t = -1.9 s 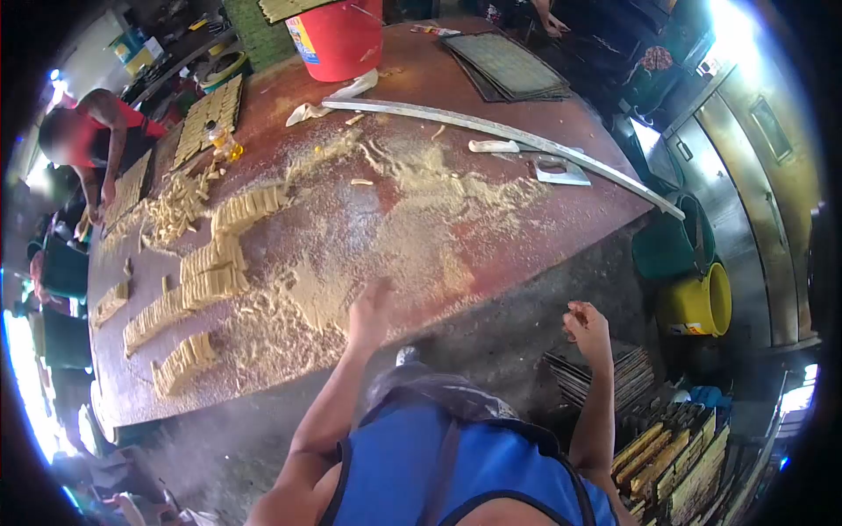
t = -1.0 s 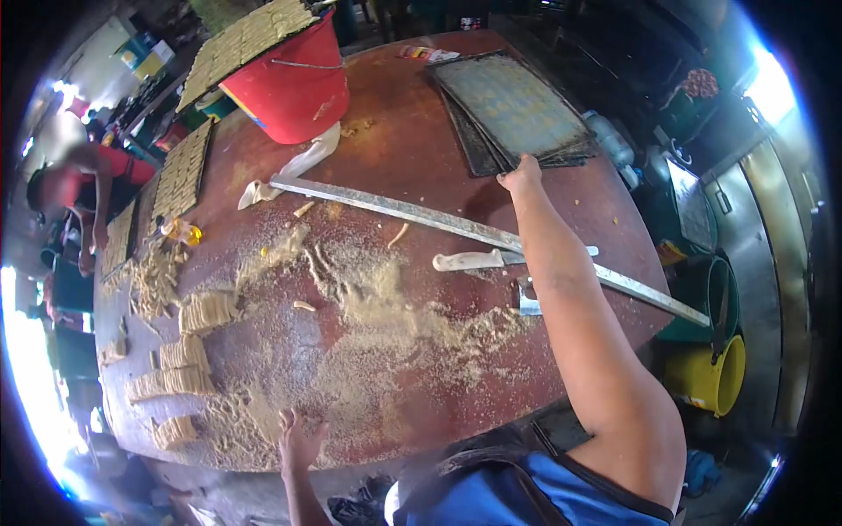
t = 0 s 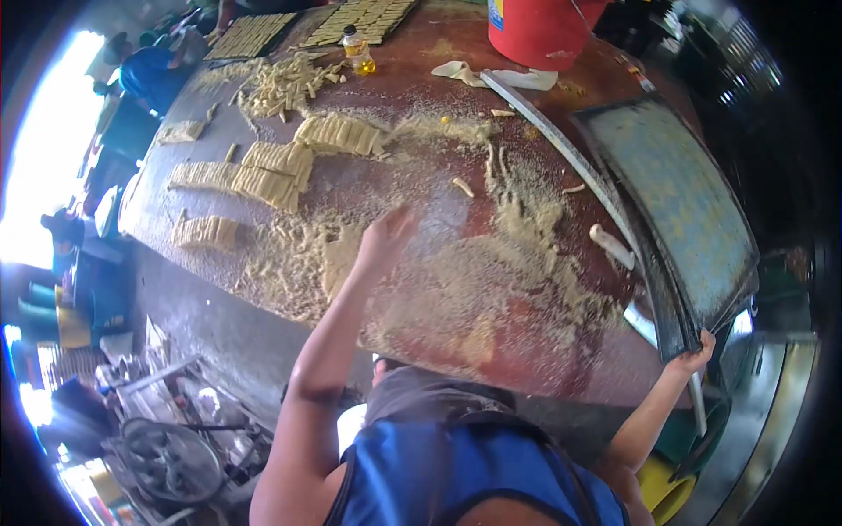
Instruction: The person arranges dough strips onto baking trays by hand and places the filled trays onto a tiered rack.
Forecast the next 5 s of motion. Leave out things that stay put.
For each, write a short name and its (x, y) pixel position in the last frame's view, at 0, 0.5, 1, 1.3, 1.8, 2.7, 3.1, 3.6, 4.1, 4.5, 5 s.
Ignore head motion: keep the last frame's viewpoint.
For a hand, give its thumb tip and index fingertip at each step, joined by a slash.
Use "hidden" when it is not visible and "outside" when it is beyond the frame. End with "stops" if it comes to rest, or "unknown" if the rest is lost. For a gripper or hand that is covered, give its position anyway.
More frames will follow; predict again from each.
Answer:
stack of metal baking trays: (674, 217) (416, 282) (404, 282) (415, 275) (427, 299) (397, 282) stops
bunch of dough strips: hidden hidden hidden hidden (214, 235) (200, 230) (224, 228) (308, 203) (326, 185) (345, 191) (354, 194)
left hand: (414, 224)/(405, 209) (304, 267)/(313, 259) (303, 309)/(301, 299) (315, 278)/(313, 277) (325, 272)/(324, 254) (184, 253)/(183, 218) (204, 254)/(201, 220) (218, 225)/(216, 201) (315, 206)/(324, 182) (325, 207)/(335, 185) (325, 204)/(334, 181)
right hand: (704, 333)/(703, 320) (538, 400)/(538, 395) (518, 363)/(526, 359) (526, 328)/(535, 337) (522, 380)/(528, 382) (220, 225)/(223, 238) (231, 223)/(251, 225) (303, 197)/(323, 192) (344, 187)/(359, 175) (365, 195)/(383, 192) (378, 199)/(396, 190)

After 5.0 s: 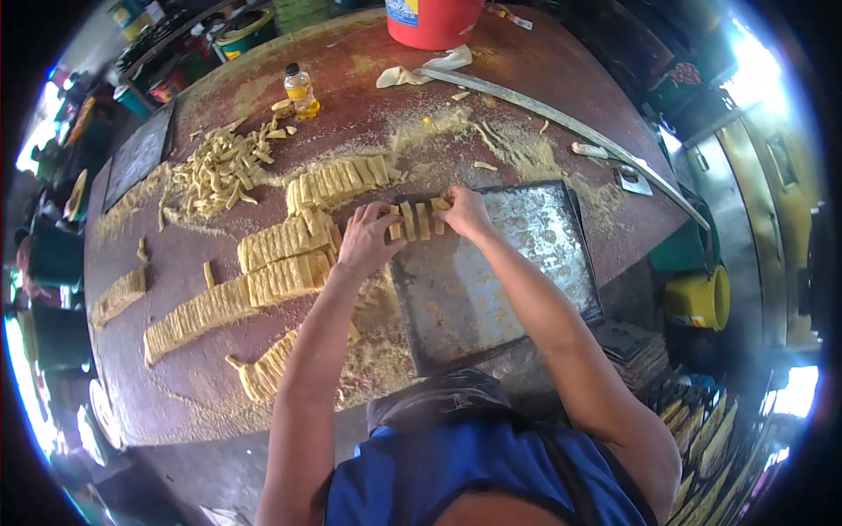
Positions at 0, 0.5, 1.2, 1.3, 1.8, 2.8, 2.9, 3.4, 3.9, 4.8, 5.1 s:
bunch of dough strips: hidden hidden (346, 319) (338, 309) (330, 308) (482, 204) (487, 204) (486, 207) stops
left hand: (403, 243)/(395, 217) (443, 239)/(442, 214) (314, 345)/(298, 313) (317, 356)/(297, 325) (317, 353)/(295, 328) (474, 232)/(470, 211) (482, 234)/(477, 212) (480, 228)/(477, 207) (308, 295)/(303, 283) (302, 306)/(294, 296) (304, 339)/(282, 312)
right hand: (438, 213)/(446, 197) (453, 203)/(456, 199) (341, 318)/(358, 320) (331, 314)/(349, 317) (323, 329)/(338, 313) (491, 195)/(493, 187) (496, 199)/(499, 190) (501, 203)/(500, 199) (357, 291)/(348, 284) (511, 196)/(511, 193) (382, 282)/(387, 277)

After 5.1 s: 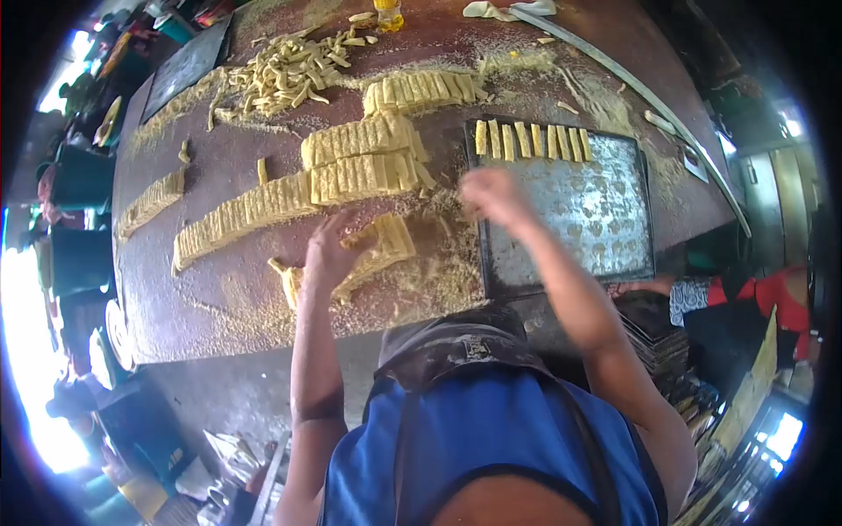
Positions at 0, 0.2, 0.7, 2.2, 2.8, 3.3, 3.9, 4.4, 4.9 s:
bunch of dough strips: (399, 237) (397, 228) (394, 230) (608, 149) (602, 150) (605, 156) (599, 145) stops
bunch of dough strips: hidden hidden hidden hidden hidden hidden hidden (388, 230) (484, 194)
left hand: (370, 240)/(349, 209) (392, 273)/(366, 218) (387, 267)/(366, 220) (598, 163)/(605, 151) (603, 162)/(604, 140) (615, 165)/(618, 145) (466, 137)/(449, 124) (381, 257)/(364, 231) (394, 262)/(385, 243)
right hand: (466, 191)/(468, 189) (384, 229)/(404, 236) (389, 239)/(396, 220) (615, 149)/(618, 146) (608, 146)/(614, 142) (625, 150)/(625, 146) (614, 128)/(607, 133) (387, 238)/(393, 222) (493, 197)/(492, 180)

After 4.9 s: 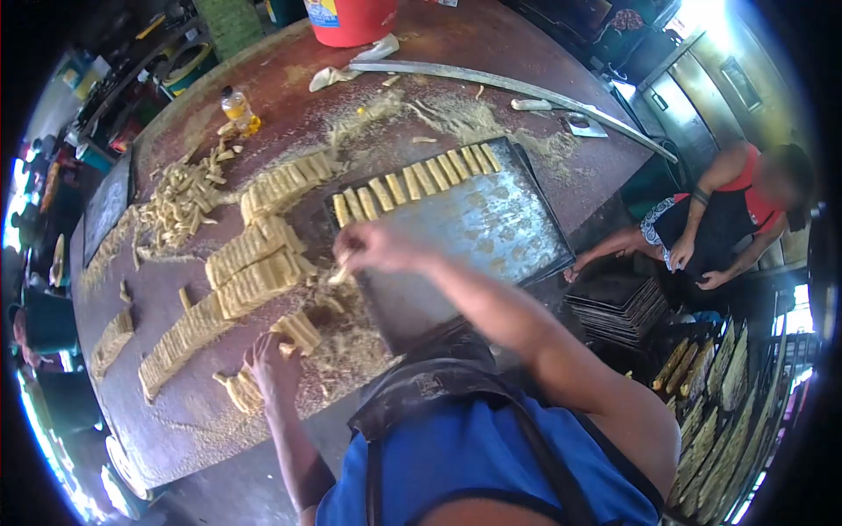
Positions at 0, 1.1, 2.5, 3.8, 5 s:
bunch of dough strips: (345, 267) (492, 156) stops
bunch of dough strips: hidden hidden (367, 241) (397, 231) (413, 220)
left hand: (299, 351)/(286, 337) (348, 270)/(333, 244) (350, 305)/(331, 281) (391, 259)/(376, 234) (411, 238)/(400, 215)
right hand: (347, 268)/(344, 252) (415, 192)/(414, 186) (369, 243)/(374, 229) (409, 225)/(416, 213) (434, 208)/(436, 205)

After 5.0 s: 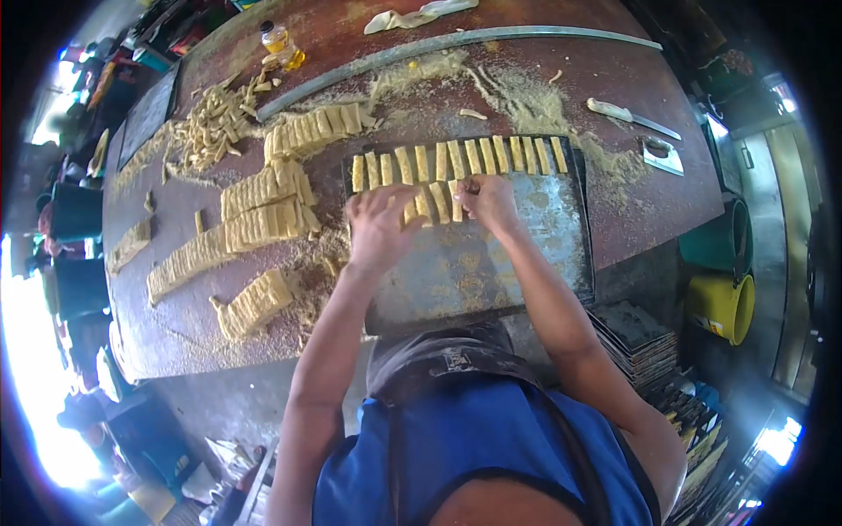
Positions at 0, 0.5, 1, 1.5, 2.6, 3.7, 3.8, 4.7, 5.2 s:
bunch of dough strips: (432, 203) (413, 208) stops
bunch of dough strips: hidden (272, 290) (270, 279) (299, 268) (499, 199) (489, 199) stops
bunch of dough strips: hidden hidden hidden hidden hidden hidden (284, 284) (427, 192) (531, 188)
left hand: (418, 225)/(413, 198) (265, 314)/(243, 278) (270, 313)/(245, 286) (263, 310)/(247, 299) (491, 228)/(487, 196) (279, 289)/(256, 255) (270, 311)/(249, 272) (289, 274)/(274, 255) (518, 218)/(513, 188)
right hand: (458, 196)/(463, 193) (299, 267)/(310, 258) (262, 274)/(285, 268) (287, 262)/(291, 259) (501, 190)/(513, 181) (317, 264)/(326, 245) (280, 282)/(294, 274) (414, 202)/(422, 187) (534, 188)/(546, 177)

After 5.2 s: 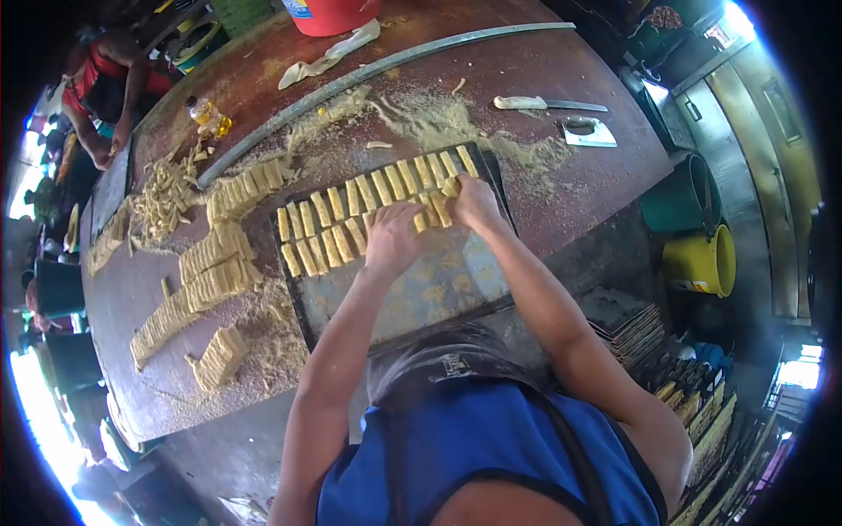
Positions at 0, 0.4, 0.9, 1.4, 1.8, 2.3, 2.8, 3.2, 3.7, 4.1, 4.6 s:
bunch of dough strips: (443, 201) (462, 198) (481, 198) (472, 202) (464, 203) stops
bunch of dough strips: hidden hidden hidden hidden hidden (222, 348) (211, 347) (218, 344) (305, 300) (311, 301) (323, 292)
left hand: (429, 233)/(418, 206) (452, 231)/(447, 203) (478, 224)/(470, 197) (392, 211)/(384, 195) (249, 304)/(242, 291) (209, 347)/(200, 339) (230, 368)/(206, 339) (219, 360)/(201, 340) (289, 331)/(278, 310) (321, 318)/(309, 297) (333, 314)/(326, 290)
right hand: (445, 200)/(457, 187) (470, 194)/(476, 185) (480, 191)/(489, 183) (471, 205)/(474, 203) (300, 297)/(310, 287) (269, 297)/(272, 288) (217, 341)/(232, 336) (229, 334)/(240, 325) (317, 293)/(337, 267) (325, 286)/(342, 271) (352, 275)/(369, 270)

